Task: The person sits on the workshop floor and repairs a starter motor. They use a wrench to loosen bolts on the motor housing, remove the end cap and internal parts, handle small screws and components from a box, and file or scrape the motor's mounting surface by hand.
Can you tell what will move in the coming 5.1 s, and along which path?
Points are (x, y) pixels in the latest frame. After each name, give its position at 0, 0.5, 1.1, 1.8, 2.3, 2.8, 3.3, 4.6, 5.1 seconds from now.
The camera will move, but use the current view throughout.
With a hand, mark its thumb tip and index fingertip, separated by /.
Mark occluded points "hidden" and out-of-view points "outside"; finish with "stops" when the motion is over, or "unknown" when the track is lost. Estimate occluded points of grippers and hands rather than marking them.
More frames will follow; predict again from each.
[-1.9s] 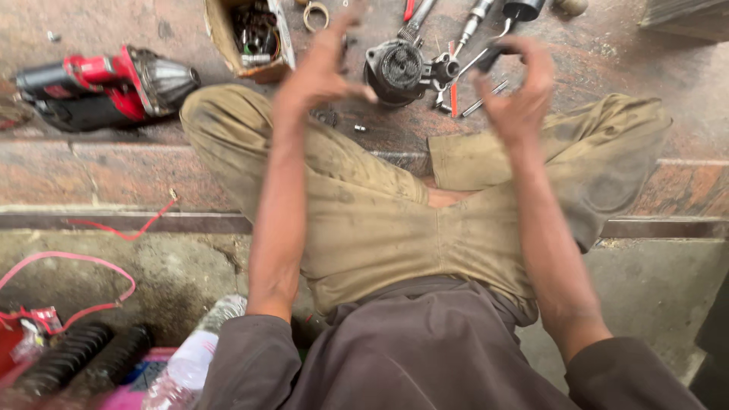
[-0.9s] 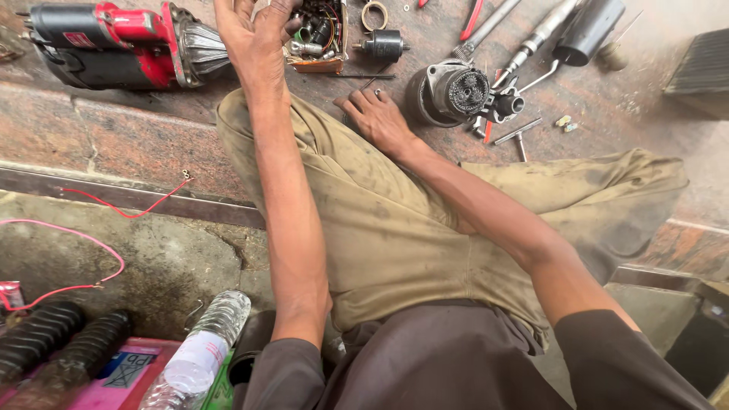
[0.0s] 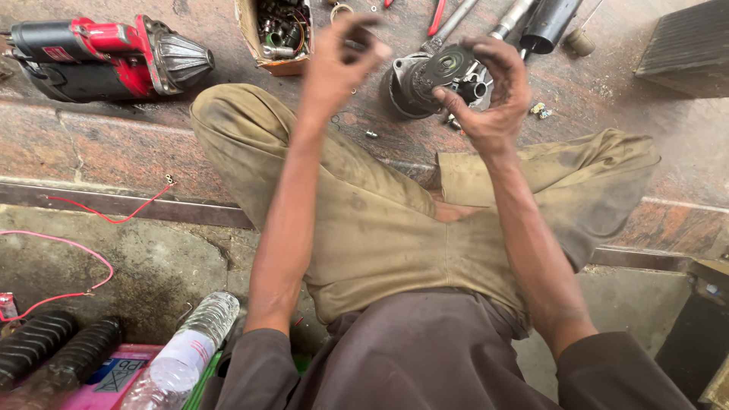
round black cover plate: (447, 66) (432, 78) (433, 85) (434, 82) (432, 82) (432, 83) (430, 85) (427, 82) (422, 83)
aluminium starter nose housing: (410, 77) (410, 77) (410, 77) (410, 77) (410, 77) (410, 77) (410, 77) (448, 94) (447, 95)
left hand: (382, 53)/(373, 24) (409, 74)/(408, 61) (413, 86)/(411, 63) (413, 73)/(411, 52) (413, 70)/(413, 48) (414, 72)/(412, 46) (421, 89)/(402, 64) (419, 116)/(468, 40) (410, 112)/(453, 48)
right hand: (431, 91)/(473, 45) (419, 106)/(449, 88) (423, 113)/(455, 63) (419, 107)/(459, 63) (414, 105)/(458, 64) (416, 106)/(465, 59) (426, 115)/(472, 59) (442, 121)/(482, 61) (437, 111)/(473, 58)

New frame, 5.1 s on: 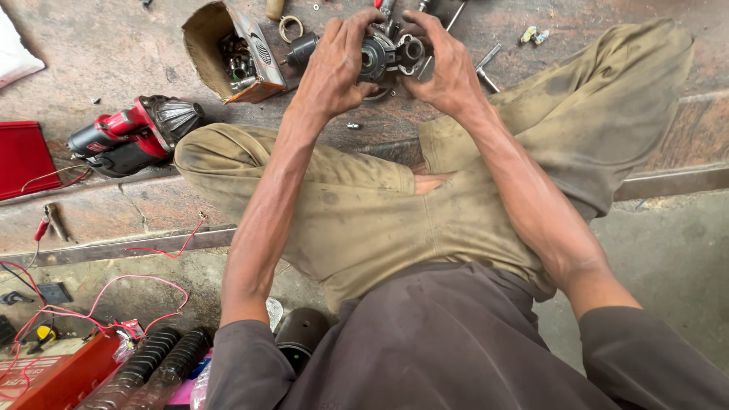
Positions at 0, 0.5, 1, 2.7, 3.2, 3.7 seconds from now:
round black cover plate: (370, 59) (370, 57) (273, 32) hidden hidden hidden
planetary gear and drive shaft assembly: (383, 55) (383, 53) (291, 36) outside outside outside
aluminium starter nose housing: (394, 63) (397, 62) (371, 65) stops
small dark metal plunger: (411, 50) (416, 53) (452, 65) (319, 115) stops
left hand: (372, 91)/(377, 15) (370, 84)/(376, 12) (294, 68)/outside outside outside outside
right hand: (401, 80)/(409, 14) (401, 83)/(411, 12) (432, 86)/(436, 60) (411, 137)/(409, 108) (413, 140)/(414, 111) (418, 136)/(417, 107)

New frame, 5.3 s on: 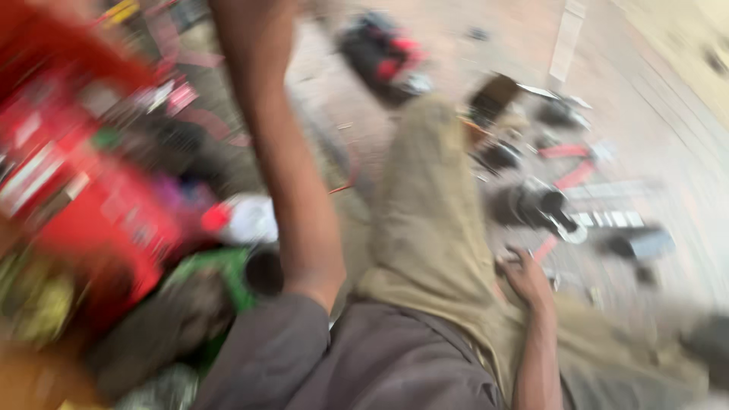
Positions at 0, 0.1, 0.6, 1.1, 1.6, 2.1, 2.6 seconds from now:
cardboard box of small parts: (490, 105) (490, 105) (490, 105) (490, 105) (479, 124) (482, 136) (489, 123)
left hand: outside outside (477, 90)/(477, 67) (470, 79)/(464, 71) (471, 84)/(466, 75) (475, 79)/(468, 71) (478, 96)/(474, 86)
right hand: (496, 257)/(505, 240) (499, 261)/(511, 246) (497, 282)/(506, 268) (490, 146)/(503, 126) (493, 122)/(492, 110) (478, 143)/(474, 144) (517, 138)/(519, 115)

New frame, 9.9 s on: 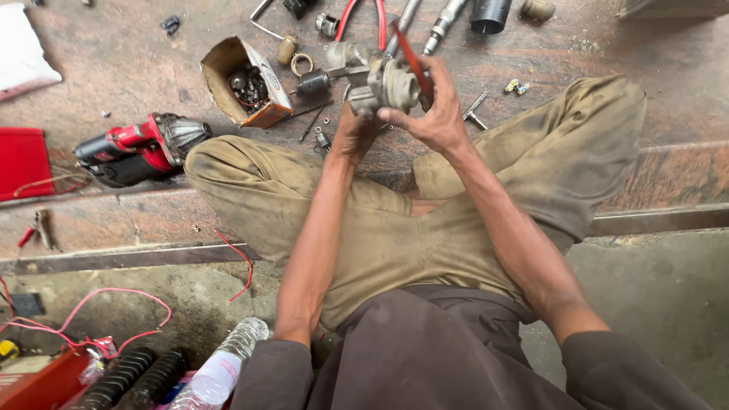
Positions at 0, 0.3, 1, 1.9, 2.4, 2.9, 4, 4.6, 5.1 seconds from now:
aluminium starter nose housing: (378, 82) (378, 111) (390, 100) (384, 84) (381, 103) (387, 103) (387, 108) (390, 101) (393, 103)
orange hacksaw blade: (411, 59) (380, 87) (461, 45) (444, 55) (412, 102) (416, 105) (401, 87) (415, 89) (413, 96)
left hand: (374, 108)/(376, 76) (369, 147)/(347, 62) (398, 127)/(381, 69) (395, 113)/(370, 62) (388, 136)/(365, 80) (400, 132)/(384, 75) (397, 132)/(382, 75) (400, 129)/(370, 56) (396, 132)/(389, 75)
right hand: (384, 115)/(413, 65) (379, 140)/(391, 87) (462, 69)/(462, 60) (451, 87)/(451, 70) (417, 125)/(420, 96) (424, 129)/(422, 101) (421, 119)/(418, 97) (430, 126)/(423, 101) (424, 123)/(420, 99)

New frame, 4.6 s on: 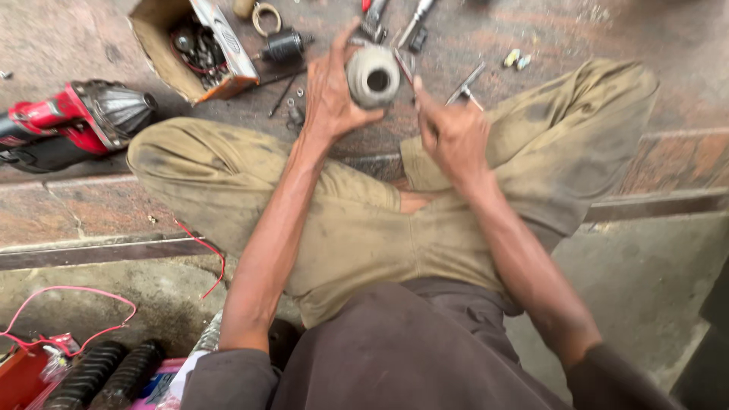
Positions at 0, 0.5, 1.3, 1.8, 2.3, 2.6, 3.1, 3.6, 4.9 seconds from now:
aluminium starter nose housing: (374, 76) (378, 79) (384, 85) (384, 81) (385, 79) (385, 81) (365, 73) (337, 60) (378, 68)
orange hacksaw blade: (404, 66) (401, 74) (387, 54) (408, 57) (396, 55) (393, 54) (392, 60) (417, 25) (413, 60)
left hand: (384, 107)/(352, 21) (380, 112)/(373, 45) (389, 115)/(361, 12) (387, 114)/(359, 7) (386, 112)/(354, 6) (388, 112)/(351, 7) (376, 105)/(352, 14) (364, 84)/(322, 29) (391, 98)/(364, 31)
right hand: (419, 110)/(413, 82) (412, 105)/(410, 78) (426, 88)/(408, 64) (445, 61)/(424, 57) (445, 40)/(418, 46) (438, 40)/(411, 46) (416, 96)/(411, 68) (424, 71)/(424, 35) (426, 91)/(431, 64)

